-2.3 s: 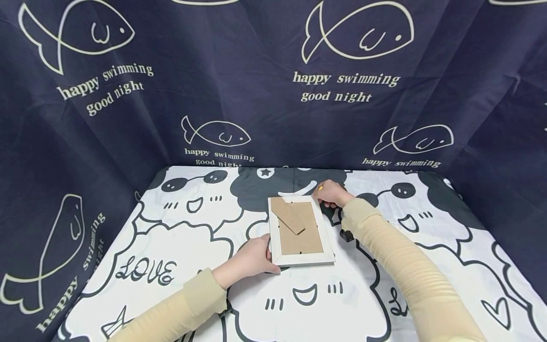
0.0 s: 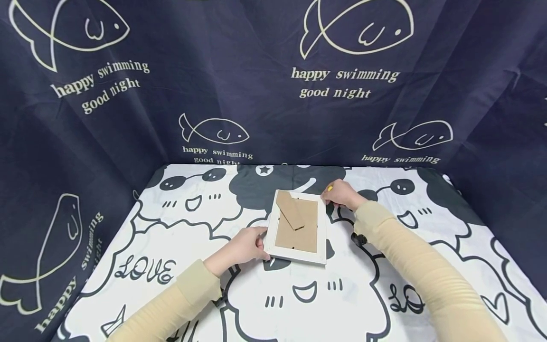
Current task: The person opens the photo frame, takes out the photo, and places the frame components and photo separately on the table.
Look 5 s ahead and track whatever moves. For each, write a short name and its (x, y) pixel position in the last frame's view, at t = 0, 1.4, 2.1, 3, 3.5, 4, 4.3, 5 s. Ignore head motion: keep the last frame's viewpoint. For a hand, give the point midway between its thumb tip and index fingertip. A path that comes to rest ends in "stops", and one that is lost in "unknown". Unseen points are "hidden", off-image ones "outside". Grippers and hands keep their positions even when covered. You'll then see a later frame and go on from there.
yellow and black screwdriver: (331, 190) (343, 200) (348, 205) (350, 212) (351, 215) (353, 216) (372, 211) (362, 192)
left hand: (274, 243) (265, 239) (263, 231) (261, 220) (262, 217) (262, 215) (265, 218) (271, 225)
right hand: (329, 199) (341, 210) (345, 214) (347, 222) (348, 227) (349, 225) (351, 205) (388, 172)

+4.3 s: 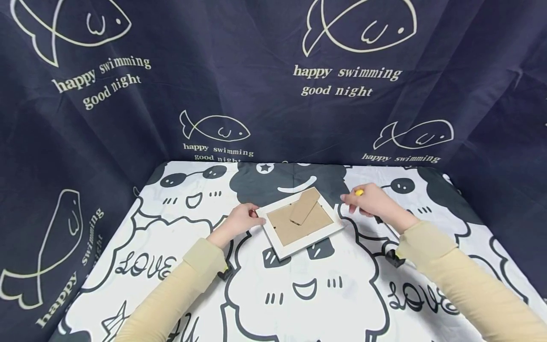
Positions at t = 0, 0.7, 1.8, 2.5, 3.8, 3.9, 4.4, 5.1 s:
yellow and black screwdriver: (373, 209) (364, 190) (326, 207) (321, 209) (314, 204) (313, 202) (306, 183) (297, 165)
right hand: (352, 203) (390, 170) (357, 205) (346, 213) (332, 208) (331, 199) (319, 165) (303, 134)

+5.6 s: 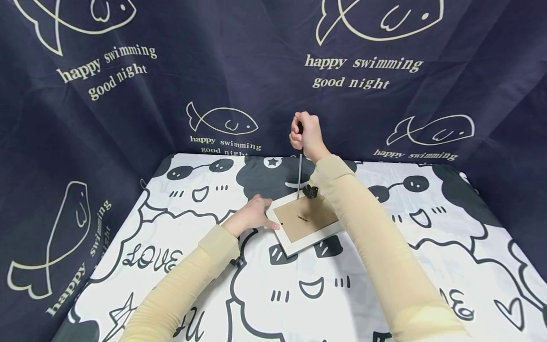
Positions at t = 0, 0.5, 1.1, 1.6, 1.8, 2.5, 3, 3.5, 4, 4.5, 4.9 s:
yellow and black screwdriver: (301, 158) (302, 158) (312, 180) (326, 206) (329, 211) (372, 196) (365, 176) (350, 169) (344, 168) (340, 174) (334, 180)
left hand: (281, 216) (280, 216) (280, 217) (280, 220) (280, 222) (279, 215) (279, 215) (277, 215) (279, 226) (287, 240) (288, 249)
right hand: (303, 122) (305, 120) (324, 158) (345, 211) (349, 219) (377, 188) (363, 173) (346, 170) (340, 172) (336, 180) (330, 185)

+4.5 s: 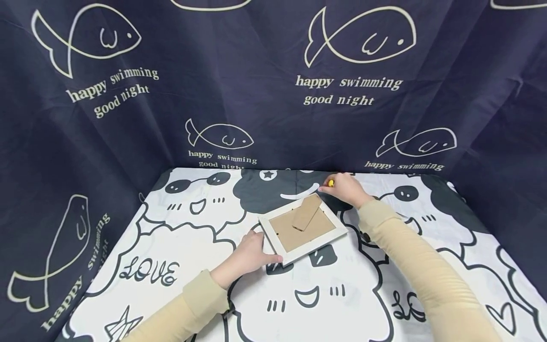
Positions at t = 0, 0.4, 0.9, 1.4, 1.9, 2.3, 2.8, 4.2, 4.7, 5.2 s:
yellow and black screwdriver: (332, 183) (326, 190) (321, 191) (321, 192) (321, 192) (321, 192) (325, 190) (335, 197) (338, 199) (339, 201)
left hand: (282, 247) (282, 256) (285, 258) (284, 258) (284, 259) (285, 261) (283, 255) (277, 252) stops
right hand: (328, 189) (322, 195) (318, 196) (317, 197) (318, 197) (319, 197) (322, 196) (334, 206) (337, 207) (338, 209)

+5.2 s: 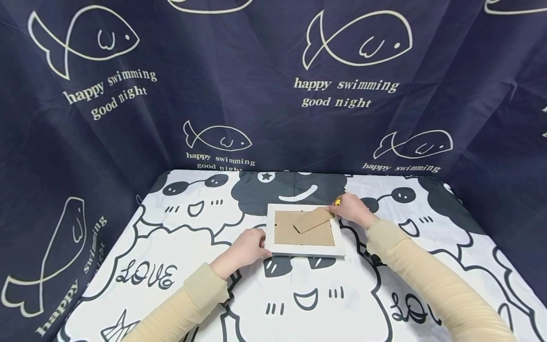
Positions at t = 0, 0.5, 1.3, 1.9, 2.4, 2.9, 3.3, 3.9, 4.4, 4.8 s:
yellow and black screwdriver: (338, 202) (343, 207) (348, 212) (351, 218) (354, 222) (356, 225) (357, 227) (358, 231) (363, 225) (389, 226)
left hand: (273, 252) (271, 251) (271, 241) (270, 235) (268, 233) (268, 230) (269, 226) (269, 227) (270, 225) (272, 224)
right hand: (336, 211) (341, 216) (345, 220) (347, 228) (349, 232) (351, 236) (352, 239) (352, 242) (357, 233) (378, 196)

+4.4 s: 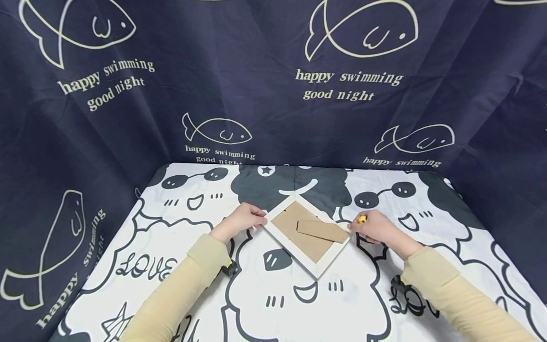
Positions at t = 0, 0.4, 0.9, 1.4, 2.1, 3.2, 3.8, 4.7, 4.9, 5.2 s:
yellow and black screwdriver: (364, 220) (390, 222) (384, 200) (364, 204) (343, 204) (329, 208) (321, 230) (312, 231) (311, 225) (307, 215)
right hand: (357, 228) (381, 191) (417, 171) (409, 186) (382, 190) (362, 205) (347, 244) (341, 253) (338, 241) (328, 222)

